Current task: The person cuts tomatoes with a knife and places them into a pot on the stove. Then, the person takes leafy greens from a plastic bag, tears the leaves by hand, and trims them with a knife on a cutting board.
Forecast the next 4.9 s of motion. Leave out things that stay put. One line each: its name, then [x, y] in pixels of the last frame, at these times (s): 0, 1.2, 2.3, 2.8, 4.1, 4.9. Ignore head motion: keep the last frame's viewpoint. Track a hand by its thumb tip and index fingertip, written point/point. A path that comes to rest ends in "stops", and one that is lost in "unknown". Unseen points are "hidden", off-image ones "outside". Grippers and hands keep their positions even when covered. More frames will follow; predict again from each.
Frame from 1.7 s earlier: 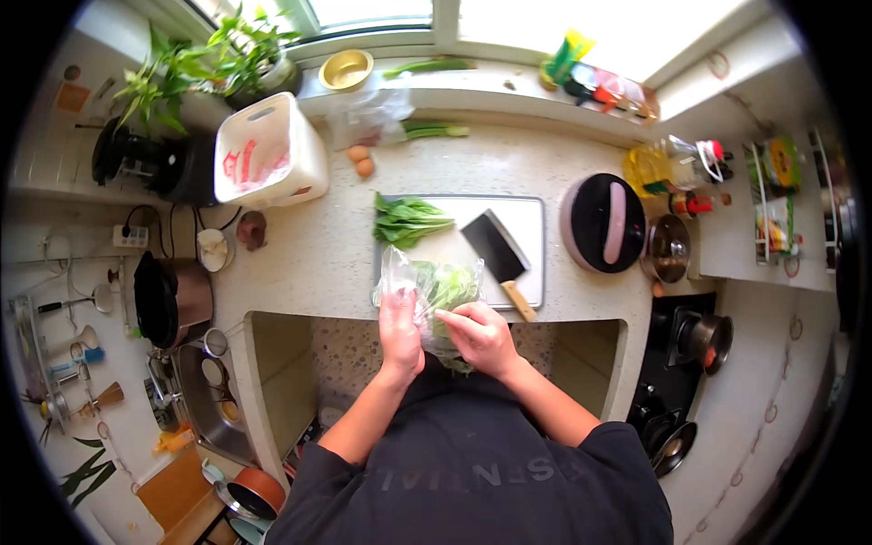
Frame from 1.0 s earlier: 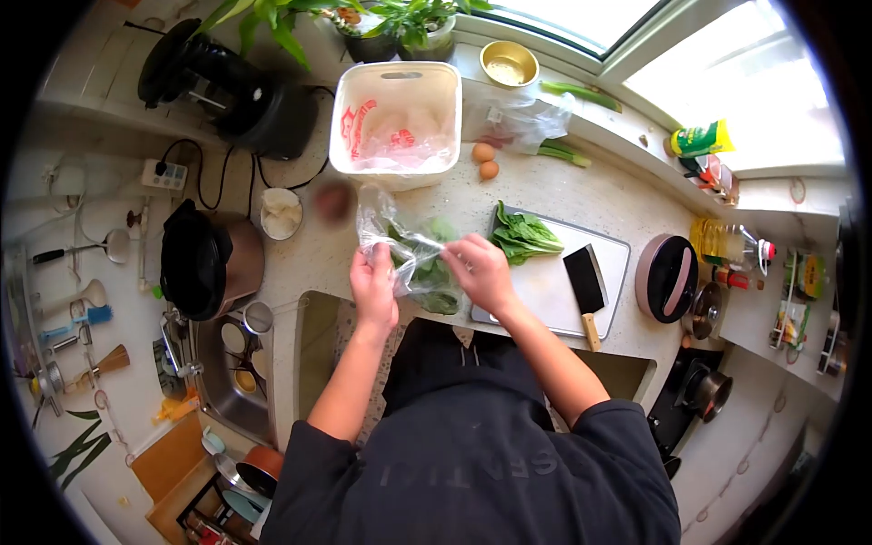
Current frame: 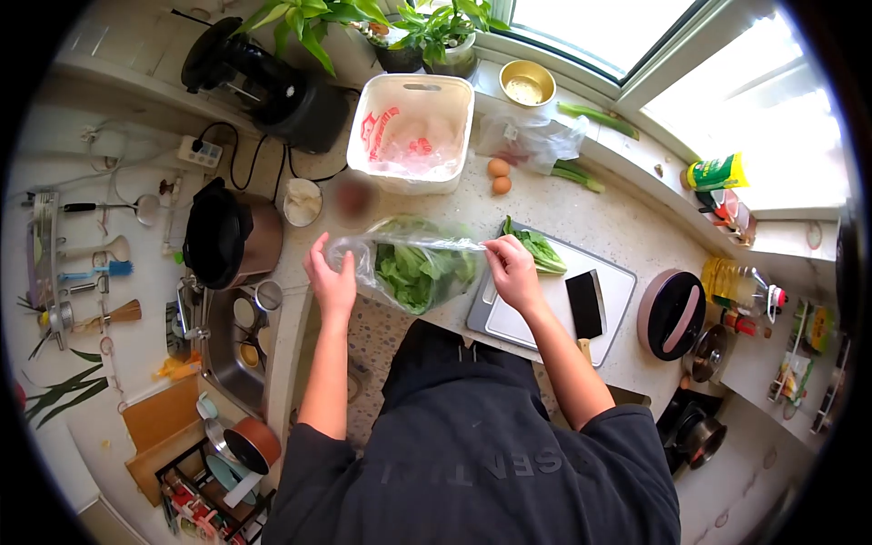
left hand: [342, 251]/[328, 237] [401, 242]/[426, 212] [421, 231]/[428, 219] [396, 262]/[400, 242] [392, 259]/[400, 244] [397, 265]/[403, 252]
right hand: [487, 251]/[485, 248] [447, 297]/[451, 290] [479, 275]/[481, 273] [479, 273]/[484, 275] [547, 285]/[560, 273] [543, 286]/[564, 281]

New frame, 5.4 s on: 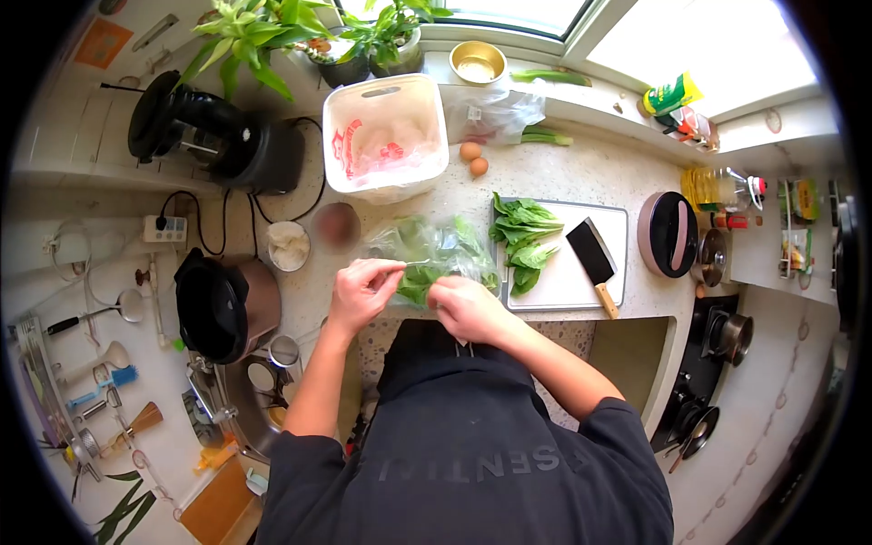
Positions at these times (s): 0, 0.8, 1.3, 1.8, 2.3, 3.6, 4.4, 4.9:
clear plastic bag of greens: [429, 259] [413, 258] [421, 255] [426, 257] [424, 258] [429, 255] [429, 276] [429, 276]
bunch of leafy greens: hidden hidden hidden hidden [444, 263] [516, 271] [511, 298] [521, 297]
single green leaf: hidden hidden hidden hidden hidden hidden [361, 144] [381, 135]
left hand: [397, 276]/[401, 267] [363, 279]/[364, 274] [371, 278]/[372, 271] [382, 268]/[383, 262] [387, 252]/[390, 242] [503, 266]/[508, 245] [365, 88]/[374, 82] [396, 143]/[392, 114]
right hand: [447, 302]/[442, 299] [445, 252]/[437, 236] [459, 246]/[462, 245] [461, 258]/[462, 249] [453, 274]/[452, 254] [509, 264]/[505, 238] [495, 283]/[477, 273] [527, 270]/[525, 263]

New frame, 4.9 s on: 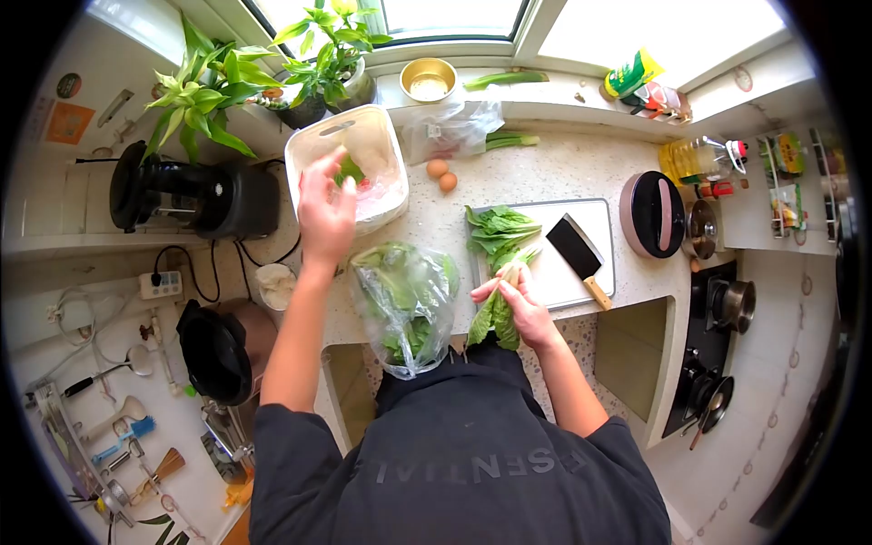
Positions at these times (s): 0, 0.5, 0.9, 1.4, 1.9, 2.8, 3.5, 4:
bunch of leafy greens: [497, 311] [516, 298] [520, 266] [507, 264] stops
left hand: [350, 183]/[342, 156] [393, 325]/[390, 288] [370, 310]/[370, 287] [398, 351]/[360, 309] [353, 325]/[356, 305] [339, 284]/[356, 284] [324, 287]/[342, 284] [348, 300]/[368, 293]
right hand: [499, 284]/[497, 277] [526, 265]/[515, 271] [540, 232]/[528, 240] [509, 271]/[503, 273] [425, 335]/[423, 318] [415, 313]/[418, 304] [444, 300]/[443, 298] [434, 313]/[436, 306]

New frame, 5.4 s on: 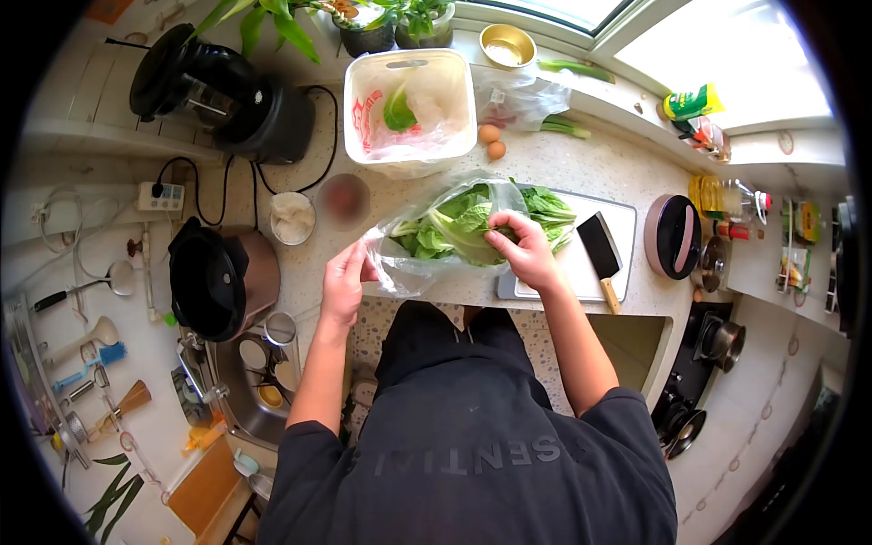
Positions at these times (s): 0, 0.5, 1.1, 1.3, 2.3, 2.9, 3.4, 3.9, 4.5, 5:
clear plastic bag of greens: [439, 232] [449, 230] [457, 229] [459, 233] [424, 239] [423, 241] [438, 251] stops
bunch of leafy greens: hidden hidden hidden [471, 236] [505, 239] [530, 247] [462, 243] [414, 189] [386, 108] [353, 134]
single green leaf: hidden hidden hidden hidden hidden hidden hidden hidden [443, 147] [445, 114]
left hand: [361, 244]/[378, 241] [359, 244]/[378, 242] [365, 250]/[384, 247] [370, 254]/[389, 252] [333, 226]/[350, 228] [368, 240]/[342, 215] [416, 215]/[437, 184] [407, 152]/[415, 141] [387, 92]/[379, 70] [361, 116]/[359, 102]
right hand: [486, 236]/[485, 230] [458, 253]/[455, 248] [431, 245]/[424, 238] [411, 245]/[411, 241] [548, 237]/[543, 227] [568, 248]/[567, 237] [511, 223]/[505, 202] [426, 137]/[425, 105] [401, 75]/[399, 63] [410, 58]/[396, 48]

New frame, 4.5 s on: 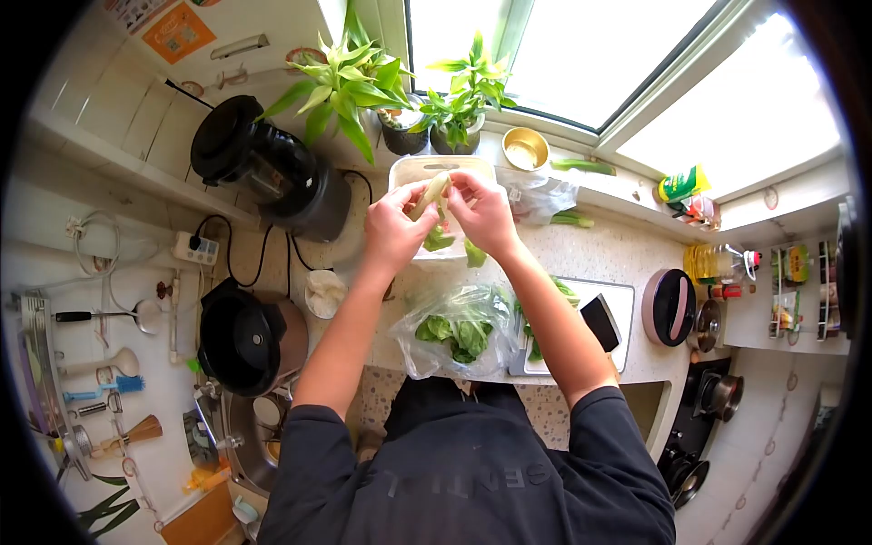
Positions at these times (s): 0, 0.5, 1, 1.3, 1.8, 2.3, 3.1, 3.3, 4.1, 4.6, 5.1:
bunch of leafy greens: [433, 218] [401, 235] [422, 231] [415, 243] [425, 255] [442, 250] [415, 298] [392, 315] [393, 362] [398, 376] [397, 383]
single green leaf: [471, 247] [474, 216] hidden hidden hidden hidden [425, 220] stops
single green leaf: hidden hidden hidden hidden hidden [472, 227] [462, 198] stops
left hand: [435, 205]/[428, 183] [410, 221]/[407, 206] [426, 211]/[427, 193] [421, 208]/[435, 204] [429, 217]/[438, 212] [443, 229]/[448, 221] [407, 275]/[413, 264] [384, 295]/[391, 283] [411, 349]/[386, 335] [403, 339]/[407, 332] [403, 347]/[417, 334]
right hand: [447, 190]/[445, 179] [452, 172]/[442, 162] [433, 212]/[413, 196] [444, 212]/[432, 202] [448, 213]/[434, 199] [447, 198]/[440, 195] [463, 216]/[470, 207] [486, 246]/[490, 232] [514, 338]/[514, 343] [527, 331]/[533, 321] [522, 356]/[523, 325]

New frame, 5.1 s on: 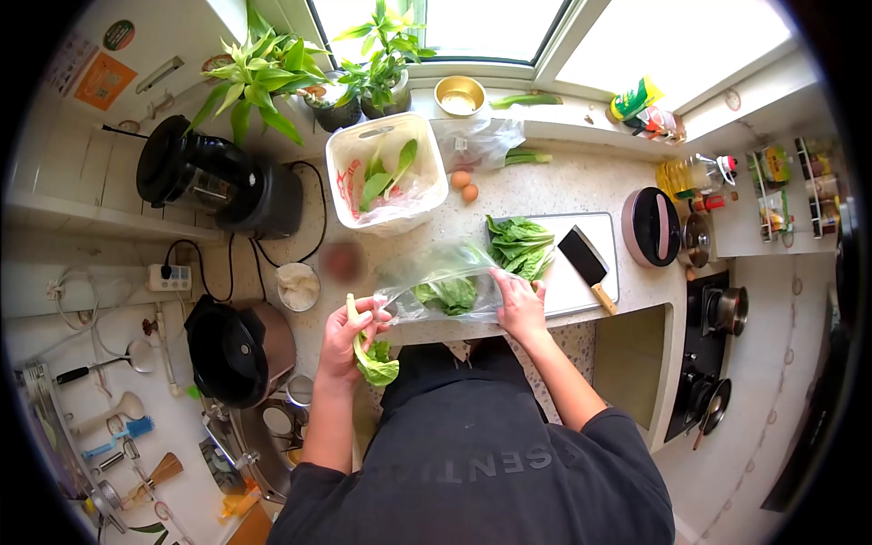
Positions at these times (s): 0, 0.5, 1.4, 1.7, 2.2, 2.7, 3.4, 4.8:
clear plastic bag of greens: [439, 286] [459, 286] [628, 182] [616, 170] [603, 181] stops
cleaver with wooden handle: [585, 264] [585, 264] [585, 264] [585, 264] [585, 264] [582, 262] [614, 275] [597, 277]
bunch of leafy greens: [371, 354] [371, 360] [630, 195] [621, 177] [579, 202] [574, 253] [564, 246] [556, 249]
left hand: [366, 315]/[380, 299] [367, 321]/[390, 291] [635, 159]/[620, 143] [630, 147]/[619, 138] [590, 188]/[582, 179] [583, 257]/[579, 245] [592, 250]/[595, 228] [583, 248]/[584, 244]
right hand: [503, 303]/[495, 270] [559, 288]/[555, 277] [698, 195]/[691, 179] [673, 177]/[669, 163] [641, 256]/[651, 245] [594, 294]/[603, 284] [623, 307]/[619, 310] [609, 298]/[609, 305]

